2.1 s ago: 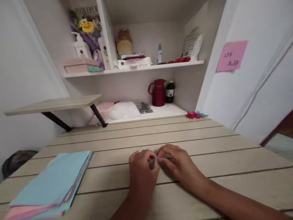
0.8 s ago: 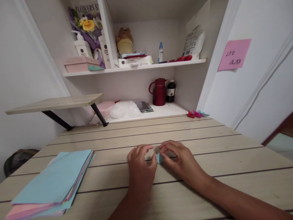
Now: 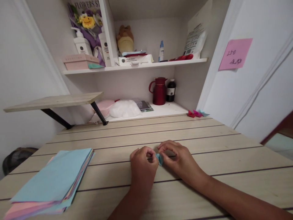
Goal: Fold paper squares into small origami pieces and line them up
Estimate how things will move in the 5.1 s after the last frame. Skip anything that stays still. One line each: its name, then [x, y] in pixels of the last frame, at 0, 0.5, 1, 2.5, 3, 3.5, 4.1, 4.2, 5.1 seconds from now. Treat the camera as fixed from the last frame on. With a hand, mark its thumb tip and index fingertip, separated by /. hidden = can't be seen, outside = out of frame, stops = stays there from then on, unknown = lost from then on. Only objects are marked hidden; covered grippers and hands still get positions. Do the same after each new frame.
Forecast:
left hand: [152, 156]/[155, 157] [150, 155]/[153, 155] [151, 159]/[155, 159] [149, 165]/[158, 159] [148, 164]/[156, 160] [155, 168]/[159, 164] [157, 168]/[159, 164] [158, 168]/[159, 165] [156, 170]/[160, 164]
right hand: [163, 154]/[161, 157] [164, 155]/[163, 156] [163, 164]/[160, 163] [163, 160]/[161, 161] [162, 161]/[160, 161] [171, 164]/[164, 159] [171, 163]/[160, 161] [170, 163]/[161, 160] [166, 161]/[161, 162]

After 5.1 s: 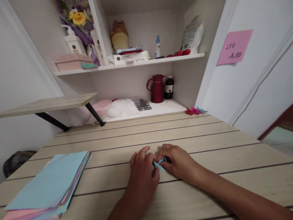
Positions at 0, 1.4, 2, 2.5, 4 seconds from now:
light blue origami boat: [160, 164] [163, 164] [161, 163] [162, 165] [159, 155]
left hand: [154, 171]/[157, 165] [155, 169]/[159, 164] [158, 168]/[160, 164] [161, 169]/[162, 166] [155, 157]/[153, 161]
right hand: [163, 162]/[158, 163] [172, 174]/[160, 164] [168, 164]/[160, 162] [164, 164]/[163, 162] [164, 144]/[163, 157]

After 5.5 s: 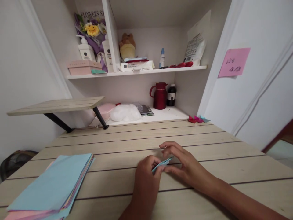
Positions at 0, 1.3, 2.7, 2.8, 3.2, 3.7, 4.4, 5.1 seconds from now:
light blue origami boat: [162, 164] [161, 159] [160, 154] [160, 155] [162, 159] [159, 162] [151, 161] [151, 157]
left hand: [160, 167]/[161, 168] [159, 162]/[161, 165] [159, 156]/[163, 165] [159, 156]/[162, 165] [161, 160]/[163, 167] [152, 151]/[161, 167] [143, 150]/[150, 149] [137, 148]/[153, 148]
right hand: [165, 168]/[165, 159] [164, 161]/[163, 150] [165, 159]/[170, 168] [164, 160]/[168, 165] [166, 158]/[170, 163] [165, 153]/[167, 166] [162, 161]/[157, 154] [165, 156]/[160, 146]

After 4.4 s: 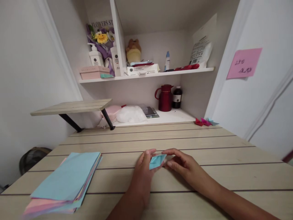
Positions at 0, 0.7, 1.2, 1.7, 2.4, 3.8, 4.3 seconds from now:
light blue origami boat: [157, 161] [157, 158] [159, 164] [156, 157] [161, 167] [159, 169] [159, 169]
left hand: [149, 151]/[155, 150] [143, 149]/[158, 150] [147, 149]/[162, 152] [145, 148]/[155, 144] [148, 147]/[156, 148] [149, 151]/[152, 149] [154, 151]/[158, 152]
right hand: [168, 163]/[163, 156] [171, 157]/[166, 148] [167, 162]/[162, 155] [164, 172]/[160, 164] [171, 173]/[168, 182] [166, 172]/[168, 177] [166, 176]/[169, 180]

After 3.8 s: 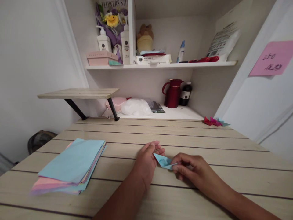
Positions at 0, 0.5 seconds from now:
left hand: [154, 144]/[158, 142] [161, 144]/[164, 146]

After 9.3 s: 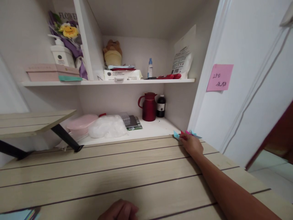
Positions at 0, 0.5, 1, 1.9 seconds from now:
right hand: [181, 138]/[180, 137] [165, 142]/[165, 143] [155, 163]/[152, 160] outside

